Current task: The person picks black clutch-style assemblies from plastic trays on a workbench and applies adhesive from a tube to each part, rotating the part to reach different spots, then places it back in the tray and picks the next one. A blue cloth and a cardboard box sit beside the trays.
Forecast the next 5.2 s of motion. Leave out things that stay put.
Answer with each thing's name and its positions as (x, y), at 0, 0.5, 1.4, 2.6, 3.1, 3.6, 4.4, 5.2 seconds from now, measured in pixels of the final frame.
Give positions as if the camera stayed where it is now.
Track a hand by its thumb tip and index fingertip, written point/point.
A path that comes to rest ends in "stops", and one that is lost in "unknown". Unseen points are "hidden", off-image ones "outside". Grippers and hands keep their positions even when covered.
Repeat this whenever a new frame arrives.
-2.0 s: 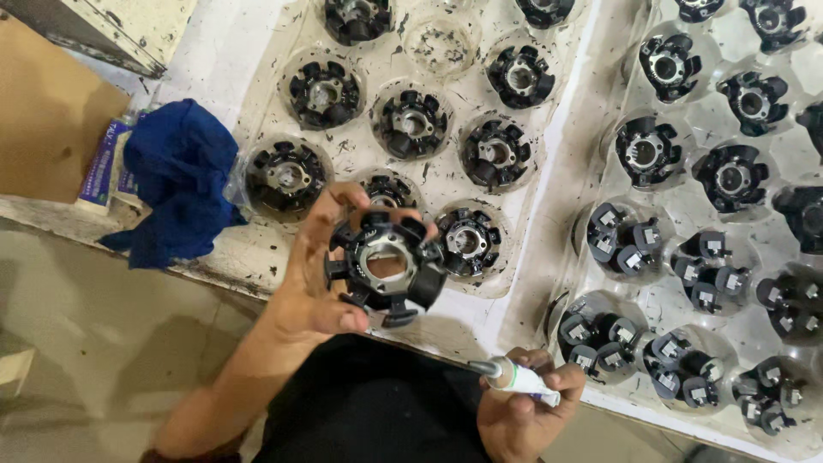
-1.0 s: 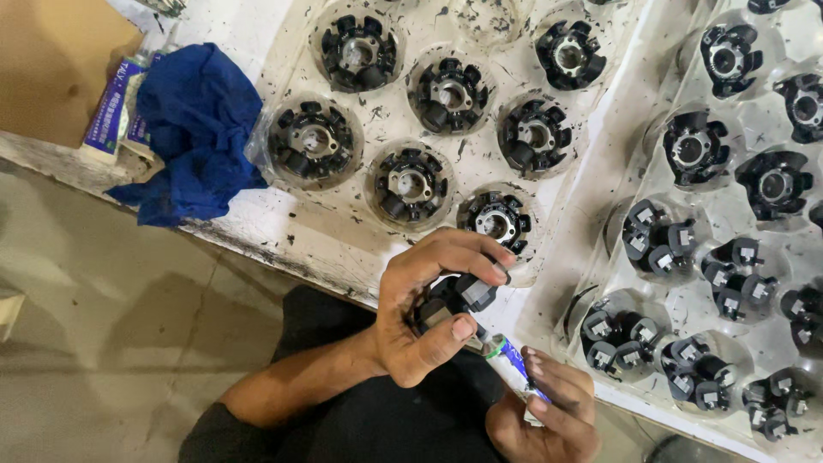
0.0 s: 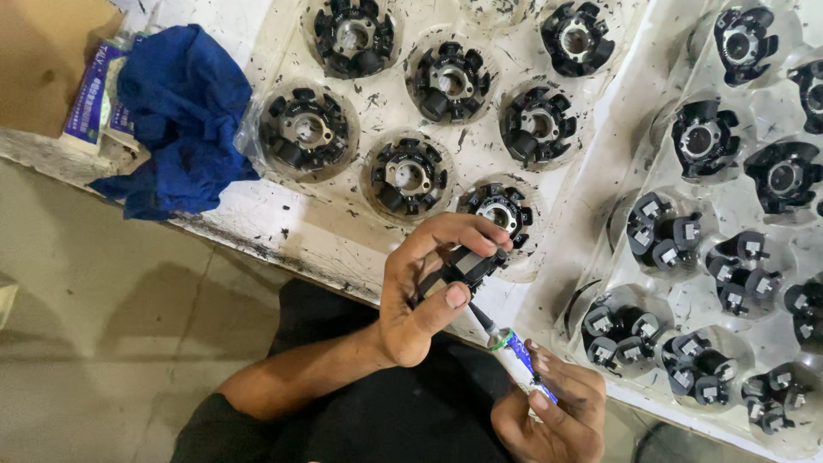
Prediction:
white and blue adhesive tube: (517, 359) (535, 363) (525, 360) (461, 316) (438, 328) (443, 321) (521, 343) (519, 366)
black clutch-style assembly: (458, 274) (450, 276) (456, 278) hidden outside stops
black clutch-style assembly: hidden hidden hidden hidden hidden hidden (438, 217) (471, 303)
left hand: (461, 291)/(480, 253) (411, 263)/(448, 225) (416, 249)/(459, 233) unknown
right hand: (516, 377)/(544, 391) (536, 355)/(577, 389) (513, 372)/(561, 394) (467, 329)/(492, 341) (447, 355)/(460, 355) (452, 340)/(465, 344) (517, 356)/(555, 363) (518, 369)/(554, 399)

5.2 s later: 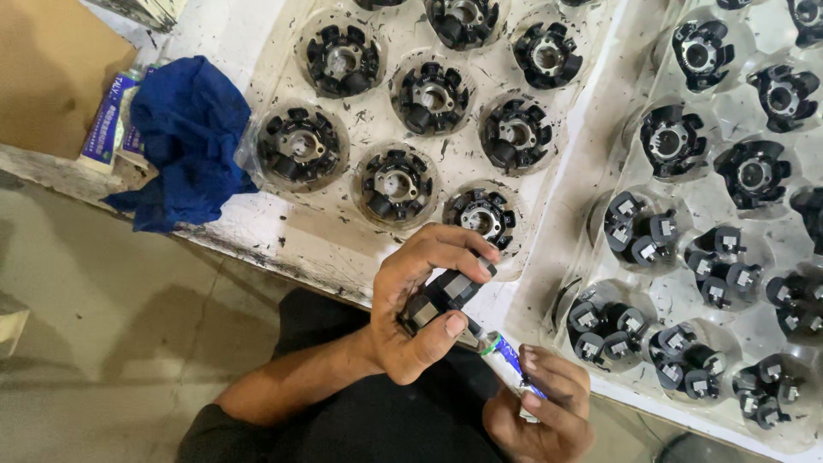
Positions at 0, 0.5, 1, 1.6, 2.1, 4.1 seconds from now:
white and blue adhesive tube: (504, 363) (502, 362) (502, 361) (522, 356) (511, 347) (449, 328)
black clutch-style assembly: (445, 293) (428, 285) (424, 268) (414, 254) (429, 258) hidden
left hand: (461, 318)/(475, 272) (454, 315)/(469, 274) (449, 300)/(463, 263) (376, 238)/(426, 218) (395, 240)/(441, 226) unknown
right hand: (505, 366)/(537, 391) (492, 378)/(529, 395) (497, 375)/(530, 392) (504, 360)/(556, 388) (511, 349)/(542, 378) (447, 349)/(460, 348)

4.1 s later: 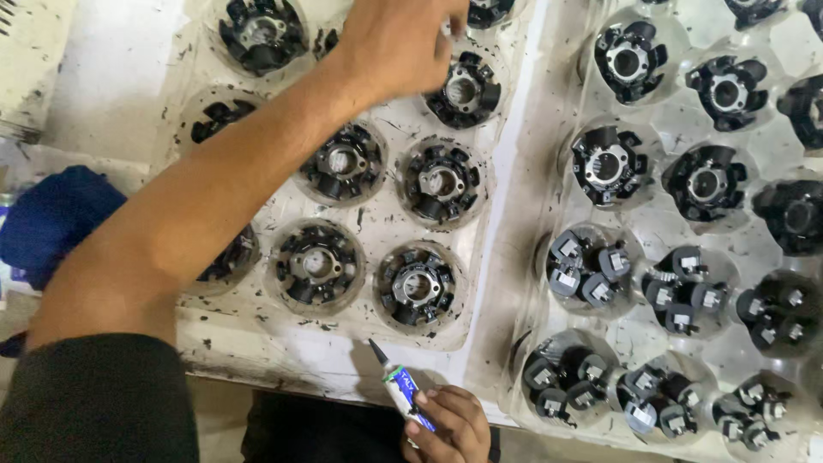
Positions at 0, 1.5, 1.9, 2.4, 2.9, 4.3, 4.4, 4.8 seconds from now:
white and blue adhesive tube: (405, 394) (465, 412) (462, 431) (458, 435) (463, 439) (473, 438) stops
black clutch-style assembly: (463, 90) (322, 365) (336, 423) (346, 421) (348, 419) (376, 375) (377, 376) (369, 376)
right hand: (408, 414)/(415, 420) (468, 429)/(505, 427) (466, 435)/outside (462, 444)/outside (467, 450)/outside (473, 434)/outside (472, 435)/outside (475, 438)/outside

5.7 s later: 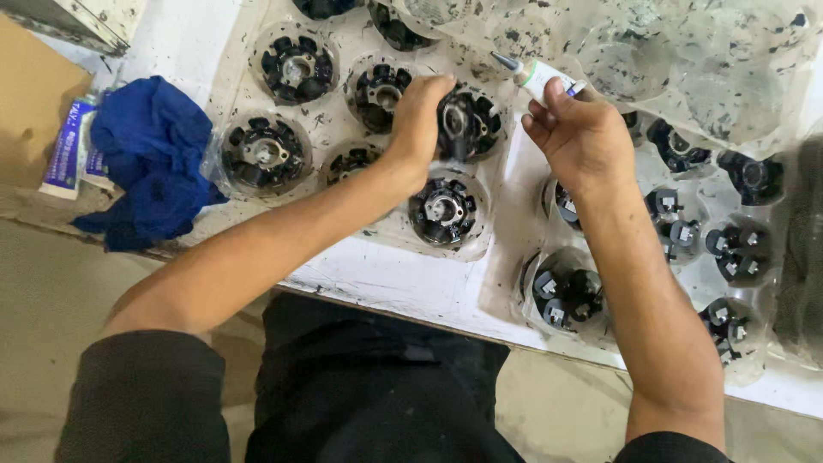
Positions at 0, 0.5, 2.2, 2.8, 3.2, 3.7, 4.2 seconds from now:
white and blue adhesive tube: (545, 80) (587, 20) (567, 71) (618, 52) (792, 24) outside (816, 320)
black clutch-style assembly: (457, 122) (505, 56) (488, 43) stops
clear plastic tray: (604, 45) outside outside outside outside (700, 98) (677, 128)
black clutch-style assembly: hidden outside outside (394, 7) (462, 90) (496, 123) (531, 218)
black clutch-style assembly: hidden hidden outside outside outside (564, 191) (618, 264)
black clutch-style assembly: hidden hidden outside outside outside (625, 283) (704, 313)
left hand: (445, 75)/(456, 81) (501, 13)/(506, 18) unknown
right hand: (558, 83)/(551, 78) (601, 23)/(595, 19) (573, 76)/(571, 72) (629, 55)/(635, 48) (784, 44)/(792, 20) outside outside

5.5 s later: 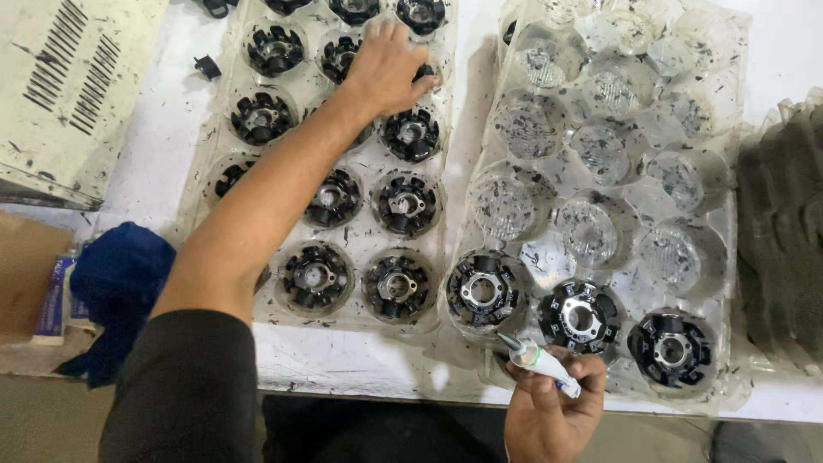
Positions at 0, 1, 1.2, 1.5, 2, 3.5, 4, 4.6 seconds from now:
white and blue adhesive tube: (543, 364) (466, 399) (457, 413) (450, 410) (455, 415) (466, 404) (467, 403) (456, 399)
black clutch-style assembly: (419, 72) (308, 387) (310, 378) (314, 378) (317, 371) (338, 354) (350, 348) (353, 344)
left hand: (443, 82)/(427, 61) (315, 410)/(348, 359) (335, 401)/(358, 354) (352, 388)/(370, 351) (353, 374)/(374, 346) (331, 337)/(353, 309) (332, 323)/(362, 308) (331, 316)/(364, 306)
right hand: (545, 381)/(569, 373) (465, 407)/(505, 405) (457, 428)/(500, 424) (454, 423)/(485, 431) (463, 422)/(478, 435) (458, 400)/(501, 422) (458, 403)/(501, 423) (455, 398)/(490, 417)

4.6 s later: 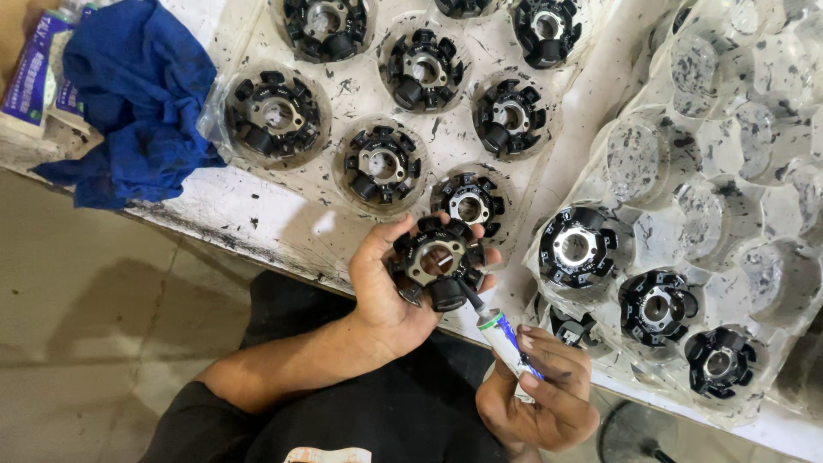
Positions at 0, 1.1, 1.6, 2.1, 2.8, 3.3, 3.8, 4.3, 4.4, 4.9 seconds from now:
white and blue adhesive tube: (508, 346) (416, 349) (414, 348) (436, 326) (527, 344) (521, 335) (492, 352) stops
black clutch-style assembly: (437, 260) hidden outside stops
black clutch-style assembly: hidden hidden hidden outside (453, 269) (436, 236) (440, 280) (444, 282) (444, 275) (443, 268)
right hand: (503, 343)/(546, 377) (426, 358)/(427, 345) (416, 351)/(420, 335) (437, 347)/(440, 343) (524, 352)/(552, 357) (517, 348)/(551, 352) (493, 352)/(530, 381) (488, 363)/(517, 386) stops

